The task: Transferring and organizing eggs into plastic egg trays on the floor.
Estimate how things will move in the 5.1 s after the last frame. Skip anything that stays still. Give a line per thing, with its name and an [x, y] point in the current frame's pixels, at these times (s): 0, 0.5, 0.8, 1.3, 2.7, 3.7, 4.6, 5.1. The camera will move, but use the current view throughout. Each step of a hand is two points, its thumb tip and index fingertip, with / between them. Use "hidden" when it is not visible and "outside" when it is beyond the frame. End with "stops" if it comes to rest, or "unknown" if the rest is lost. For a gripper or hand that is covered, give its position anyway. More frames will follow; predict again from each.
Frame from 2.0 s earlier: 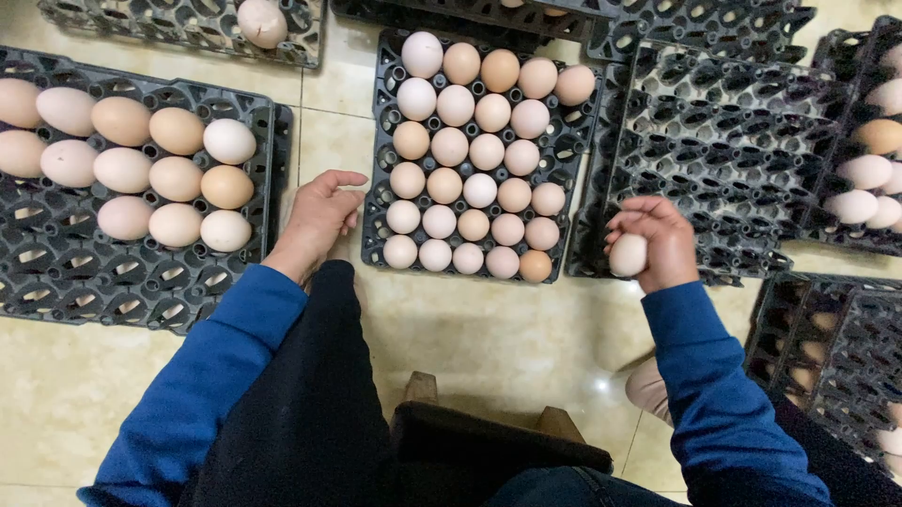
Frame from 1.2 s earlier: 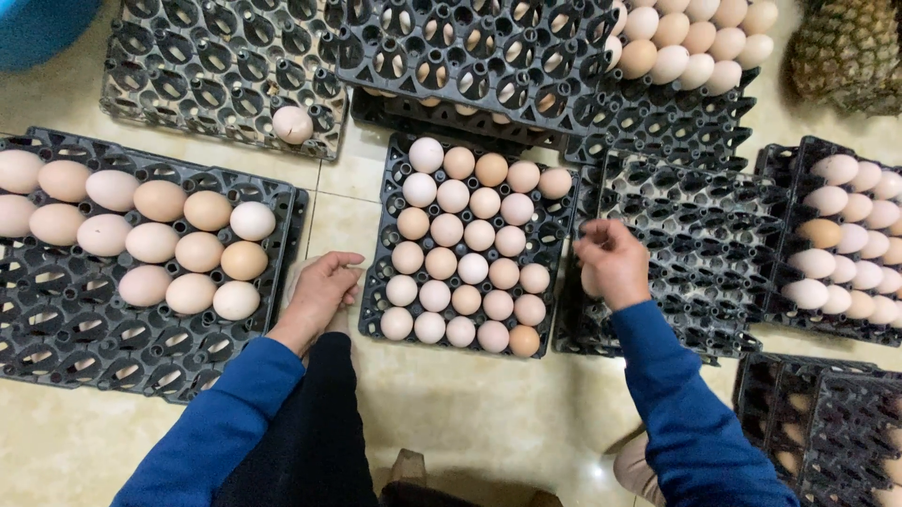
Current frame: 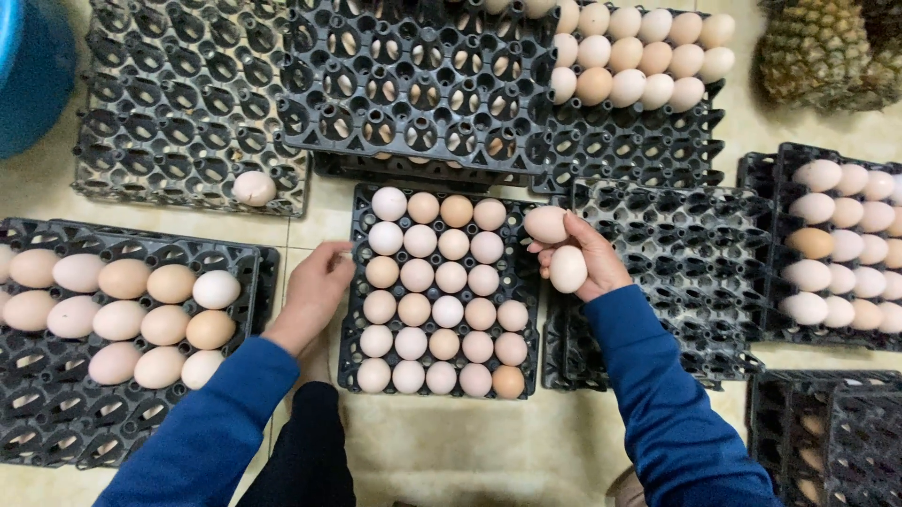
cream egg: [568, 269] [563, 283] [561, 286] [545, 280] [588, 177] [500, 246] [621, 107] [679, 41]
pinkish-brown egg: [547, 224] [538, 234] [535, 238] [511, 237] [571, 115] [556, 25] stops
white egg: [389, 203] [386, 212] [374, 213] [372, 238] [360, 247] [428, 220] outside [507, 8]
left hand: [349, 265]/[353, 248] [394, 228]/[378, 196] [381, 225]/[371, 187] [341, 217]/[381, 206] [343, 222]/[372, 221] [399, 187]/[424, 182] [346, 204]/[386, 202] [333, 221]/[368, 215]
right hand: [569, 214]/[545, 220] [552, 250]/[543, 210] [551, 256]/[541, 211] [555, 231]/[525, 207] [564, 141]/[585, 89] [456, 235]/[433, 173] [526, 18]/outside outside/[704, 6]

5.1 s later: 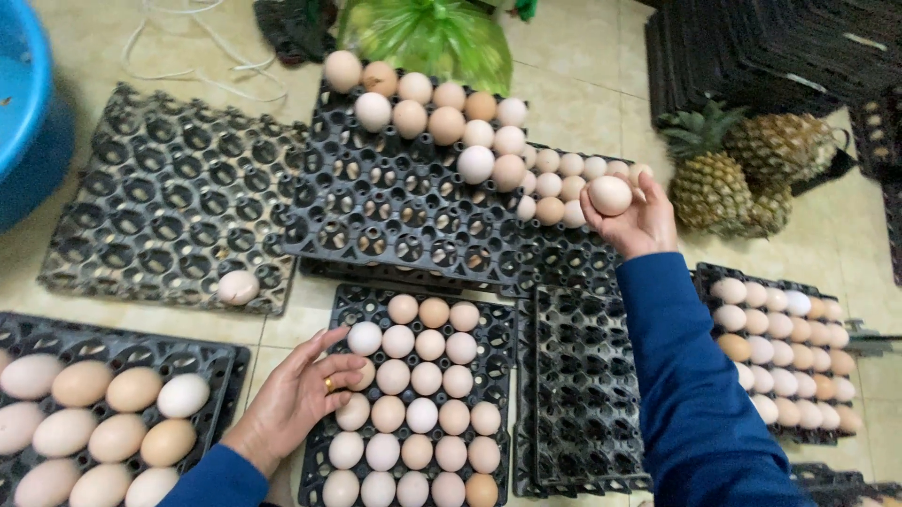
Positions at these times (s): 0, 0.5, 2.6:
cream egg: [609, 196] [677, 225] [674, 233]
white egg: [476, 163] [476, 163] [682, 266]
left hand: [315, 340]/[348, 331] [270, 383]/[302, 374] unknown
right hand: [644, 171]/[624, 173] [678, 232]/[692, 216] [675, 270]/[696, 258]

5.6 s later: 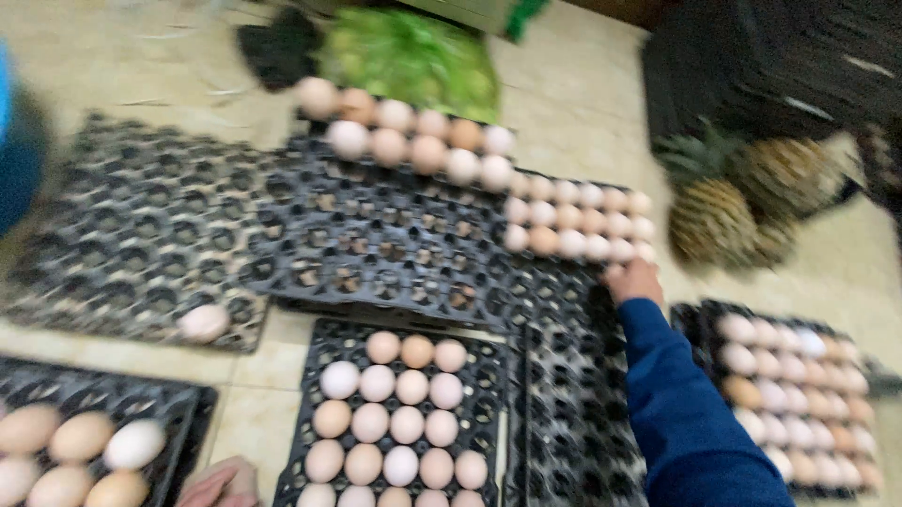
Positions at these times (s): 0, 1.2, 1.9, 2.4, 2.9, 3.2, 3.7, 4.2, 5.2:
light brown egg: [448, 355] [448, 355] [448, 355] [451, 341] [490, 380] [487, 389] [481, 404] [482, 414] [489, 251]
pale pink egg: [445, 390] [445, 390] [445, 390] [445, 390] [445, 390] [429, 381] [452, 367] [453, 378] [449, 194]
pale pink egg: [369, 421] [369, 421] [369, 421] [369, 421] [369, 421] [369, 421] [359, 412] [360, 414] [271, 411]
left hand: [226, 482]/[242, 457] [219, 481]/[244, 464] [245, 474]/[255, 453] [234, 466]/[246, 448] [262, 447]/[272, 430] [285, 426]/[293, 410] [349, 423]/[361, 396] [350, 425]/[357, 394] [275, 390]/[296, 377]
right hand: [608, 269]/[626, 263] [497, 229]/[501, 215] [479, 377]/[482, 367] [460, 344]/[466, 319] [492, 340]/[485, 353] [443, 396]/[425, 364] [469, 374]/[453, 340] [471, 385]/[456, 350] [444, 211]/[455, 174]

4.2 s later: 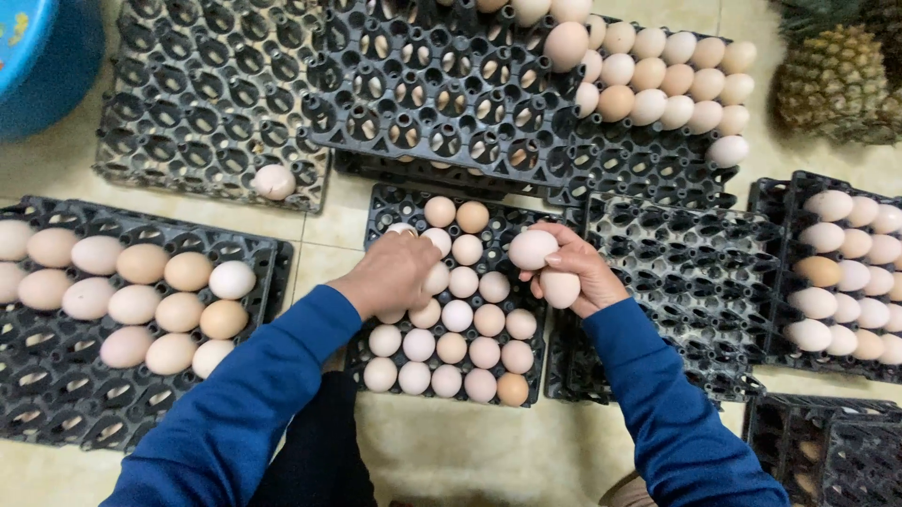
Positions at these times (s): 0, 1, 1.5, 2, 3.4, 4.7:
light brown egg: [560, 286] [598, 105] outside [500, 31] stops
pale pink egg: [533, 249] [556, 33] [542, 40] stops
pale pink egg: [434, 279] [359, 260] [334, 269] [333, 284] [337, 301] [331, 290]
pale pink egg: [437, 242] [437, 242] [437, 242] [437, 242] [437, 240] [487, 35]
left hand: [422, 289]/[429, 262] [360, 243]/[376, 235] [324, 257]/[351, 244] [324, 272]/[347, 258] [338, 271]/[351, 277] [309, 258]/[346, 262]
right hand: [551, 258]/[536, 224] [546, 55]/[563, 7] outside [522, 68]/[526, 52] [451, 251]/[447, 228] [483, 65]/[506, 18]

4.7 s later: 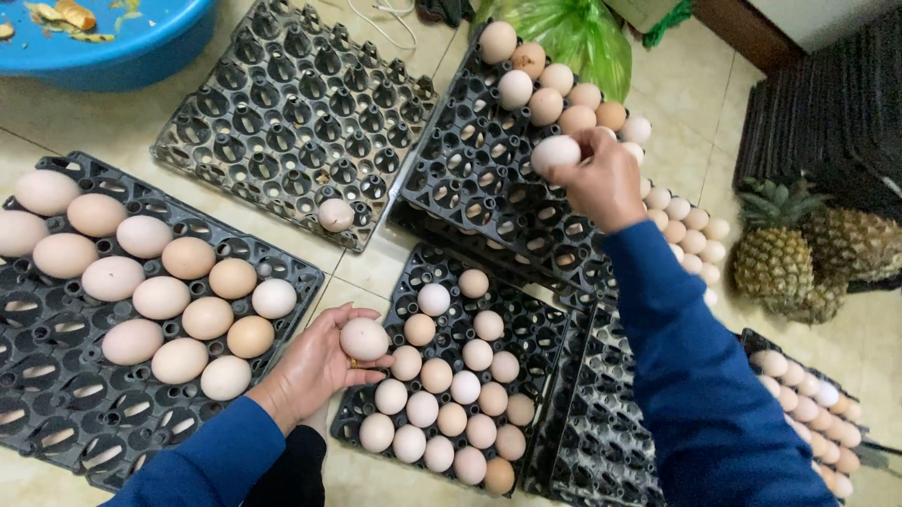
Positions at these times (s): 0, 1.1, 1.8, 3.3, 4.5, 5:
pale pink egg: [364, 338] [354, 336] [343, 328] [437, 338] [0, 355] [80, 329]
pale pink egg: [555, 155] [522, 138] stops
tan egg: hidden [476, 334] [542, 128] [530, 343] [472, 362] [587, 366]
white egg: [434, 299] [443, 302] [520, 84] hidden hidden hidden
left hand: [346, 300]/[376, 311] [326, 298]/[363, 305] [328, 320]/[354, 293] [423, 326]/[446, 306] [55, 354]/outside [147, 331]/[96, 297]
right hand: [545, 176]/[570, 145] [458, 313]/[447, 279] [527, 102]/[532, 67] [577, 321]/[541, 312] [495, 349]/[469, 335] [588, 340]/[582, 337]

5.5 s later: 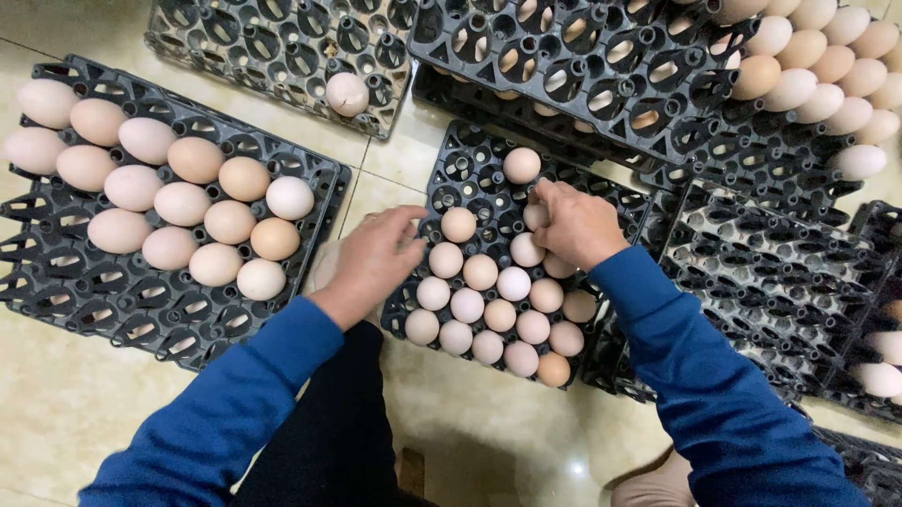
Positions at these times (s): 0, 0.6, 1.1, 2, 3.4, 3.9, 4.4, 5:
tan egg: [619, 287] [569, 299] [580, 300] [599, 301] [552, 240] [529, 259] [505, 278] [553, 279]
pale beige egg: [537, 215] [499, 262] [442, 246] [469, 206] [408, 218] [385, 212] [381, 213] [415, 219]
pale pink egg: [558, 263] [556, 271] [554, 277] [572, 258] [491, 218] stops
light brown egg: [521, 166] [521, 166] [521, 166] [521, 166] [527, 192] [501, 188] stops
tan egg: [458, 224] [458, 224] [458, 224] [458, 224] [458, 224] [458, 224] [469, 240] [515, 240]
left hand: [420, 247]/[424, 214] [500, 222]/[521, 228] [434, 216]/[456, 215] [463, 193]/[474, 173] [390, 208]/[412, 174] [375, 205]/[383, 171] [368, 211]/[376, 171] [381, 201]/[413, 179]
right hand: [541, 237]/[538, 201] [553, 244]/[538, 230] [556, 297]/[556, 260] [593, 269]/[581, 232] [545, 204]/[544, 175] [489, 238]/[483, 196] [480, 253]/[470, 218] [563, 216]/[527, 209]

